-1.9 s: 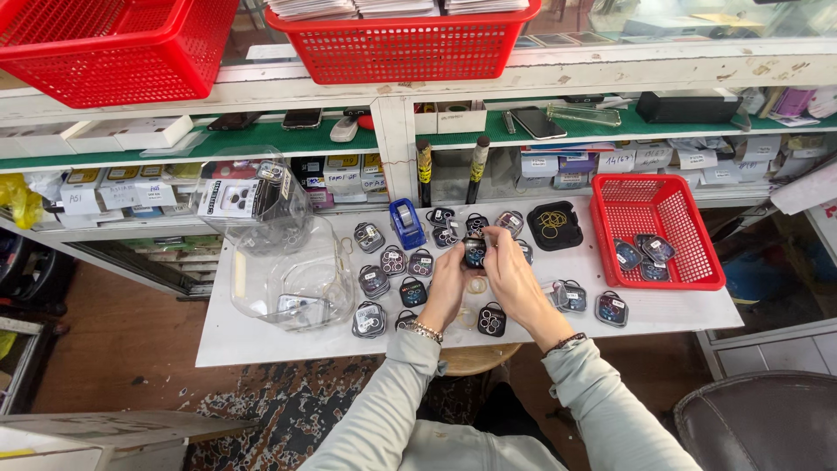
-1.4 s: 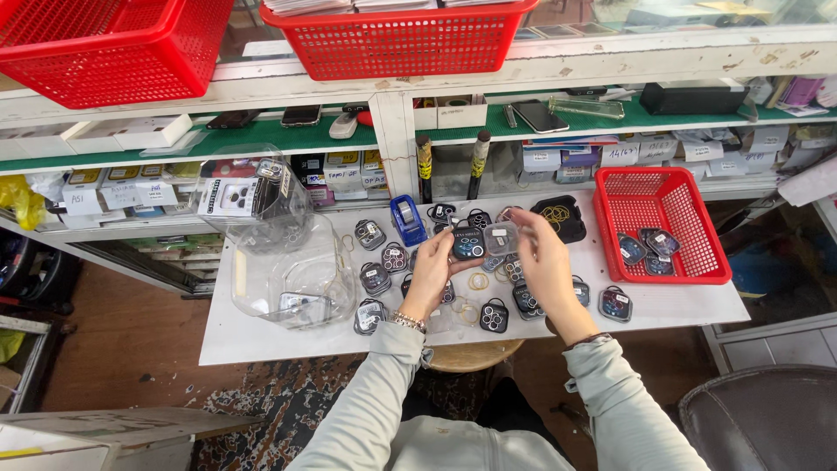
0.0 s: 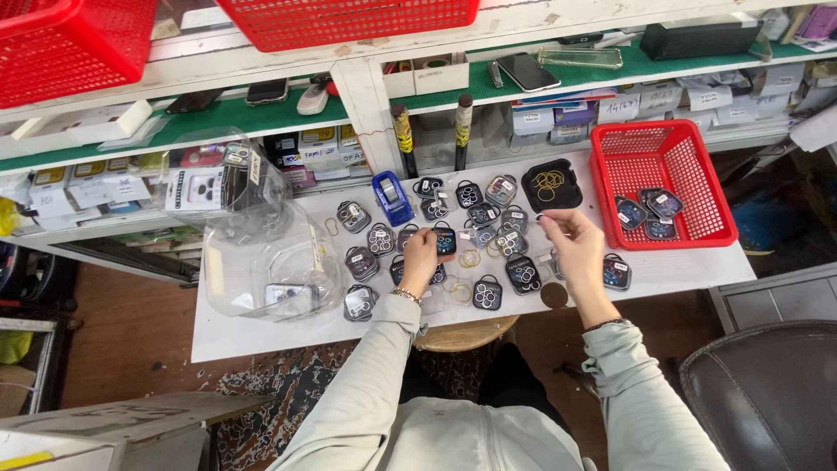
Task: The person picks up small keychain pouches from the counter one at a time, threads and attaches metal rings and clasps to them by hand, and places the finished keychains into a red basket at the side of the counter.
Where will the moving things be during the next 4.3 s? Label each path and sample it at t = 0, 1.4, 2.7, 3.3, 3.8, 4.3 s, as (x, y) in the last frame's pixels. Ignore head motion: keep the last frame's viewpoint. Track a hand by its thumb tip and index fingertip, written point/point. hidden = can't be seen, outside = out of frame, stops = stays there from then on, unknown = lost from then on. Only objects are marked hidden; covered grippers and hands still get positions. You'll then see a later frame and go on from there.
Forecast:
black lens-ring card with blue rings: (443, 241) (448, 249) (471, 235) hidden hidden hidden
lens-ring case with silver rings: (487, 294) (487, 294) (487, 294) (488, 294) (483, 273) (499, 276)
left hand: (435, 222)/(447, 225) (446, 242)/(441, 239) (473, 212)/(477, 207) (463, 247)/(465, 241) (465, 255)/(466, 245) (473, 299)/(479, 263)
right hand: (542, 220)/(544, 215) (481, 253)/(478, 230) (609, 202)/(641, 175) (492, 316)/(485, 271) (490, 291)/(483, 251) (505, 297)/(495, 256)

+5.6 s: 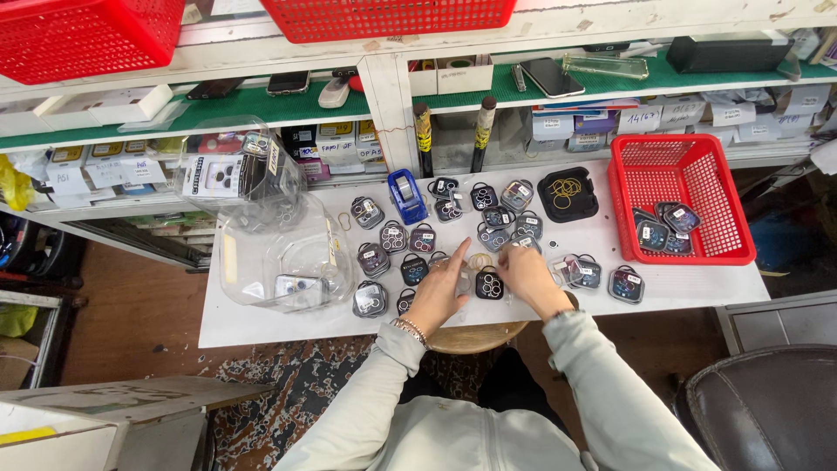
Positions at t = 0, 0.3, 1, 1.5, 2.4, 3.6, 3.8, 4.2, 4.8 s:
lens-ring case with silver rings: (489, 284) (489, 283) (489, 286) (487, 260) (479, 258) (405, 220) stops
left hand: (466, 301)/(467, 237) (474, 302)/(481, 238) (489, 305)/(499, 246) (490, 279)/(468, 231) (469, 251)/(479, 245) (411, 207)/(396, 207) (410, 207)/(401, 206) (408, 197)/(401, 199) (409, 201)/(399, 199)
right hand: (492, 267)/(496, 256) (492, 283)/(498, 265) (502, 279)/(499, 269) (497, 264)/(497, 247) (498, 258)/(493, 262) (417, 199)/(431, 206) (417, 199)/(432, 207) (423, 211)/(431, 211) (428, 219)/(436, 215)

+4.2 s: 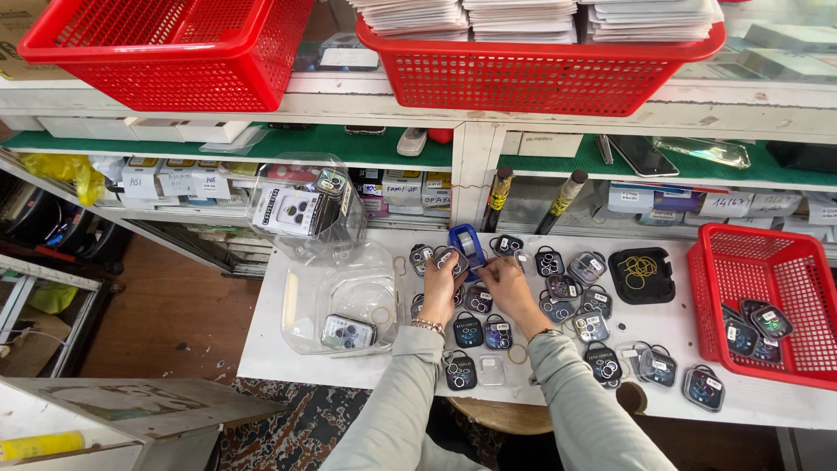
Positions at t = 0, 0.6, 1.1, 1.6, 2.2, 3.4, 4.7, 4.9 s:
lens-ring case with silver rings: (449, 260) (448, 260) (468, 286) (468, 283) (509, 310) (534, 319) (527, 349) (515, 343)
left hand: (457, 243)/(447, 242) (457, 247)/(445, 241) (482, 270)/(474, 267) (480, 267)/(476, 263) (501, 280)/(500, 278) (535, 295)/(531, 289) (521, 336)/(518, 330) (511, 331)/(509, 326)
right hand: (470, 259)/(478, 260) (474, 268)/(483, 266) (491, 282)/(498, 276) (506, 269)/(508, 268) (521, 302)/(517, 264) (544, 306)/(526, 303) (532, 337)/(525, 324) (530, 334)/(525, 323)

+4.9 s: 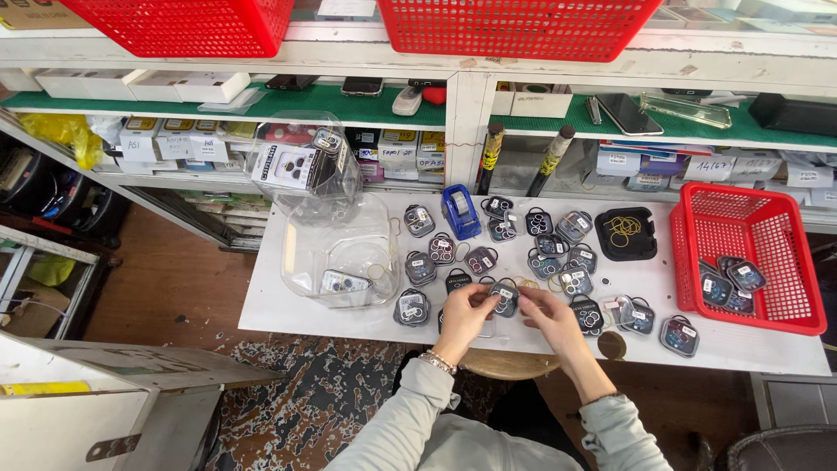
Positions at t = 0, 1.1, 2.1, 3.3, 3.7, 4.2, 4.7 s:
lens-ring case with silver rings: (505, 300) (488, 293) stops
black lens-ring card with silver rings: (450, 321) (450, 321) (450, 321) hidden (501, 271) stops
clear labelled lens-ring case: (481, 259) (476, 261) (508, 270) (478, 307) (526, 307) stops
left hand: (502, 296)/(500, 292) (442, 267)/(437, 232) (489, 283)/(488, 246) (453, 318)/(461, 272) (481, 270)/(483, 256) (504, 255)/(508, 252) (495, 267)/(488, 248)
right hand: (520, 297)/(516, 288) (466, 274)/(478, 244) (507, 262)/(507, 250) (476, 320)/(488, 290) (497, 289)/(511, 261) (527, 287)/(531, 263) (533, 283)/(531, 269)

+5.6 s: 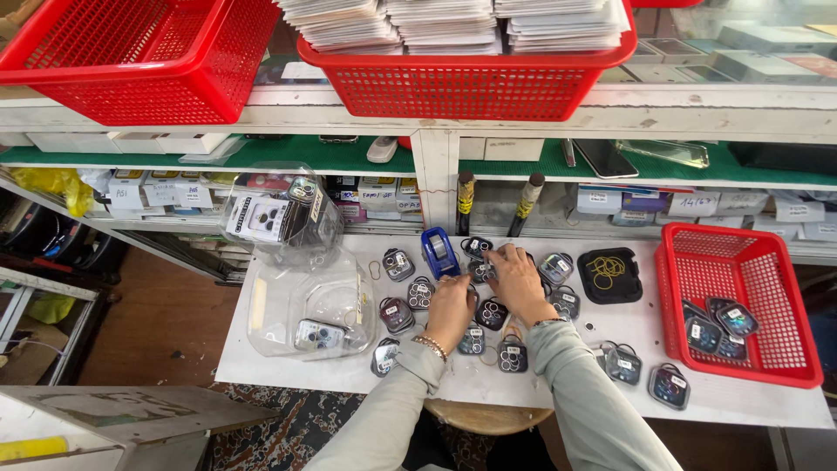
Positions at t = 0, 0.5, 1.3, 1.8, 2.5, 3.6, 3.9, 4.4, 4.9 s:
black-backed labelled lens-ring case: (481, 270) (485, 274) (496, 301) (498, 325) (492, 330) (491, 311) (489, 307) (498, 311) (497, 311)
left hand: (473, 293)/(472, 274) (482, 291)/(475, 268) (474, 290)/(490, 273) (483, 319)/(495, 281) (477, 319)/(493, 294) (494, 302)/(485, 279) (474, 287)/(485, 266) (476, 289)/(486, 269) (485, 290)/(488, 281)
right hand: (489, 281)/(482, 250) (516, 291)/(519, 260) (505, 302)/(501, 273) (492, 332)/(499, 286) (489, 335)/(495, 296) (505, 321)/(492, 272) (502, 324)/(501, 282) (486, 319)/(503, 274) (484, 320)/(498, 272)

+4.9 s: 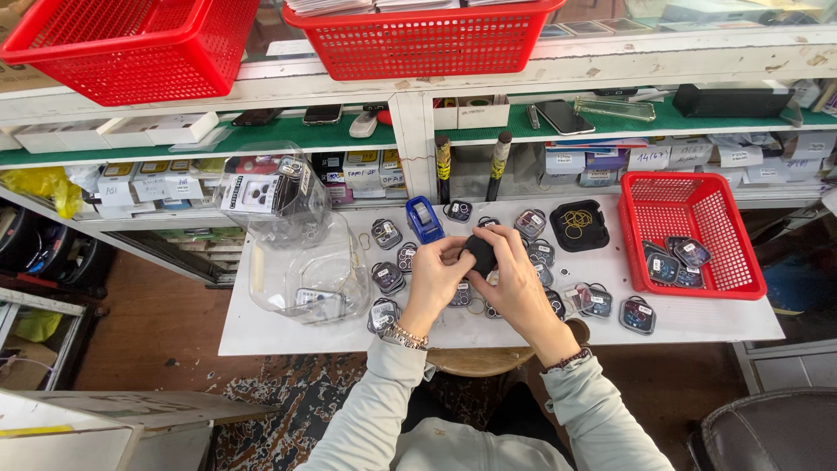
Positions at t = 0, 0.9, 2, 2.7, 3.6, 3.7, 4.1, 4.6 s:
black-backed labelled lens-ring case: (480, 255) (485, 251) (489, 250) (494, 250) (500, 246) (496, 250) (535, 251) (497, 250)
left hand: (470, 254)/(473, 247) (473, 254)/(478, 236) (474, 246)/(469, 246) (478, 251)/(471, 250) (487, 249)/(485, 255) (483, 254)/(485, 260) (439, 250)/(439, 243) (473, 258)/(481, 258)
right hand: (471, 276)/(479, 229) (475, 272)/(485, 225) (481, 268)/(490, 224) (485, 270)/(495, 228) (513, 242)/(498, 228) (506, 239)/(492, 227) (554, 215)/(519, 225) (517, 230)/(498, 229)

